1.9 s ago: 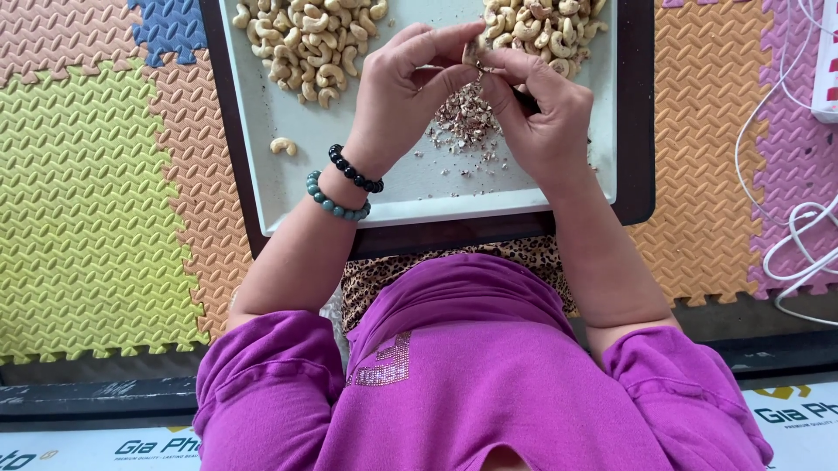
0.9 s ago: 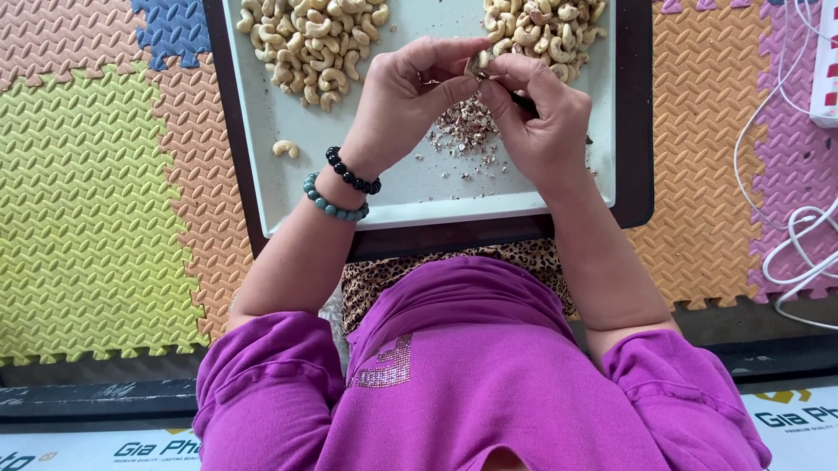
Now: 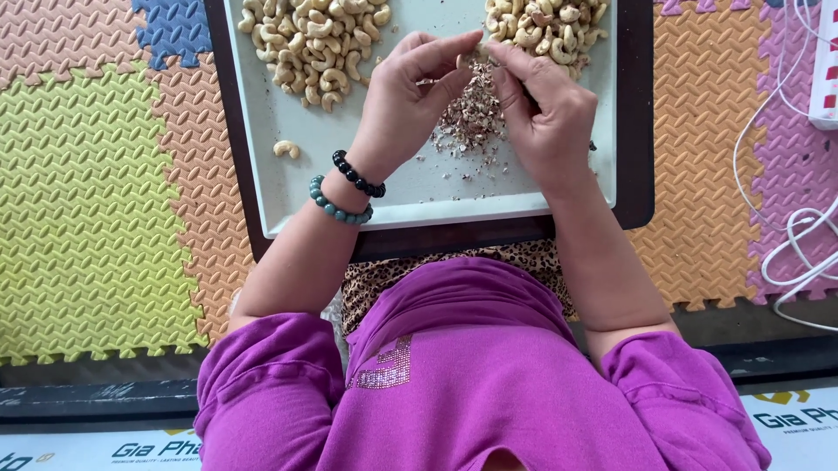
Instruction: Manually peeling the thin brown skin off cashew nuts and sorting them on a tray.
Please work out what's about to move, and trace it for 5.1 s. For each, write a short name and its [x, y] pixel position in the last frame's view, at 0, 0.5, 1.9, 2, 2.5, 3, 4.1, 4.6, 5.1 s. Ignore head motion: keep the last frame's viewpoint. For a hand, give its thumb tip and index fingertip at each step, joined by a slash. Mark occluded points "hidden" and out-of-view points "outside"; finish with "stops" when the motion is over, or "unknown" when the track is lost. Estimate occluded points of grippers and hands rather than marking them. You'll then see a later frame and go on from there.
cashew nut: [470, 56] [474, 60] [477, 54] [478, 54] [478, 57] [481, 52] [484, 56] [487, 57] [471, 64]
left hand: [471, 75]/[479, 37] [471, 67]/[474, 30] [473, 82]/[478, 33] [473, 82]/[478, 34] [471, 74]/[483, 42] [461, 62]/[479, 32] [471, 66]/[484, 34] [473, 69]/[487, 33] [455, 50]/[466, 40]
right hand: [497, 70]/[496, 42] [481, 82]/[489, 46] [480, 84]/[494, 52] [481, 83]/[493, 53] [483, 78]/[489, 56] [494, 73]/[500, 42] [496, 68]/[498, 49] [496, 65]/[501, 47] [490, 78]/[488, 54]

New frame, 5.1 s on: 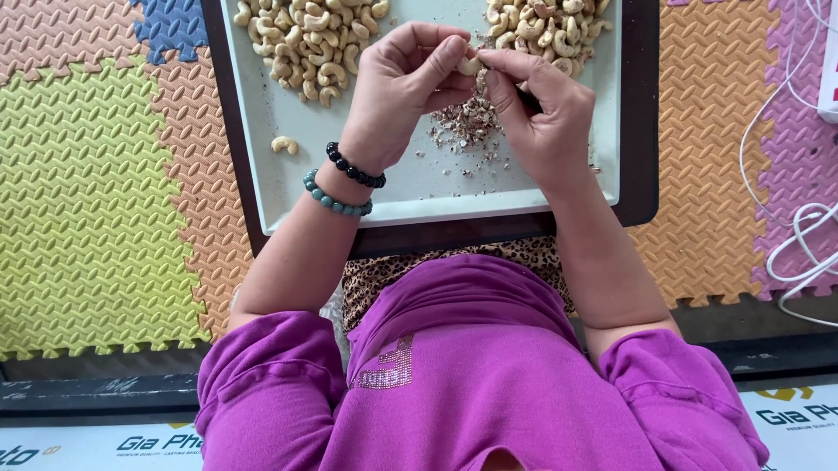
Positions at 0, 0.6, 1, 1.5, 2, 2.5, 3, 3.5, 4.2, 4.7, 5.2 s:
cashew nut: [469, 63] [474, 52] [474, 54] [474, 53] [473, 48] [473, 50] [477, 51] [475, 47] [470, 39] [480, 54] [482, 47]
left hand: [452, 48]/[464, 38] [467, 69]/[474, 32] [469, 69]/[476, 34] [466, 64]/[476, 34] [476, 79]/[479, 27] [478, 83]/[477, 41] [480, 86]/[481, 38] [474, 79]/[475, 36] [472, 71]/[469, 34] [462, 64]/[480, 48] [470, 71]/[479, 41]
right hand: [488, 77]/[486, 53] [484, 70]/[490, 40] [483, 68]/[485, 42] [488, 66]/[489, 42] [487, 71]/[495, 39] [485, 76]/[493, 40] [487, 75]/[498, 43] [481, 76]/[496, 34] [492, 68]/[494, 43] [487, 73]/[497, 37] [491, 64]/[497, 34]

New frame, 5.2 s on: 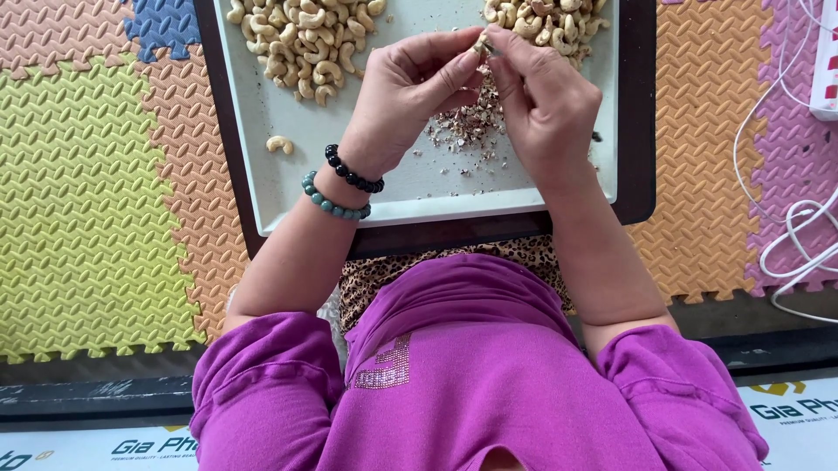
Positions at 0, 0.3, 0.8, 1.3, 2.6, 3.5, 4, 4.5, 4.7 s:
small black-handled peeling knife: [526, 90] [526, 94] [524, 94] [533, 92] [528, 92] [530, 90] [572, 81] [568, 85] [563, 83]
left hand: [469, 66]/[479, 36] [472, 73]/[473, 28] [473, 75]/[474, 35] [471, 71]/[473, 40] [477, 75]/[471, 58] [476, 82]/[469, 56] outside [481, 2]/[481, 18] [476, 25]/[476, 9]
right hand: [491, 59]/[497, 29] [481, 83]/[495, 36] [479, 76]/[497, 37] [482, 62]/[479, 37] [485, 70]/[488, 41] [490, 64]/[493, 39] [541, 36]/[543, 13] [538, 42]/[544, 18] [528, 43]/[535, 18]

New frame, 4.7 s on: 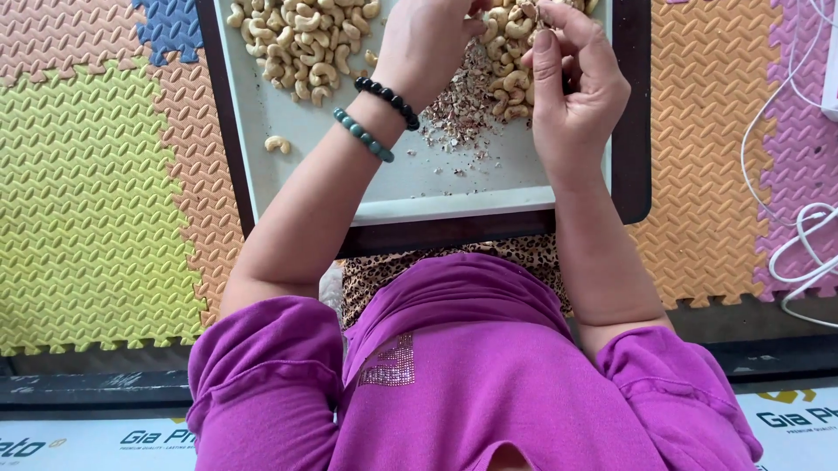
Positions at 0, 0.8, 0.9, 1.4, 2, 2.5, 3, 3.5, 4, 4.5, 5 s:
small black-handled peeling knife: [570, 79] [523, 93] [523, 93] [525, 96] [533, 90] [528, 96] [529, 97] [530, 94] [533, 91] [533, 96] [530, 97]
left hand: [483, 21]/[483, 5] [471, 59]/[477, 33] [470, 59]/[478, 33] [468, 70]/[479, 40] [469, 56]/[477, 17] [471, 67]/[489, 33] [467, 73]/[486, 45] [468, 73]/[485, 46] [471, 77]/[488, 51] [474, 72]/[488, 34] [468, 64]/[481, 30]
right hand: [535, 39]/[541, 13] [485, 78]/[481, 48] [485, 77]/[481, 51] [486, 75]/[480, 57] [490, 68]/[496, 30] [482, 83]/[486, 45] [481, 82]/[486, 47] [486, 63]/[480, 43] [485, 71]/[480, 47] [486, 73]/[490, 49] [484, 78]/[491, 48]

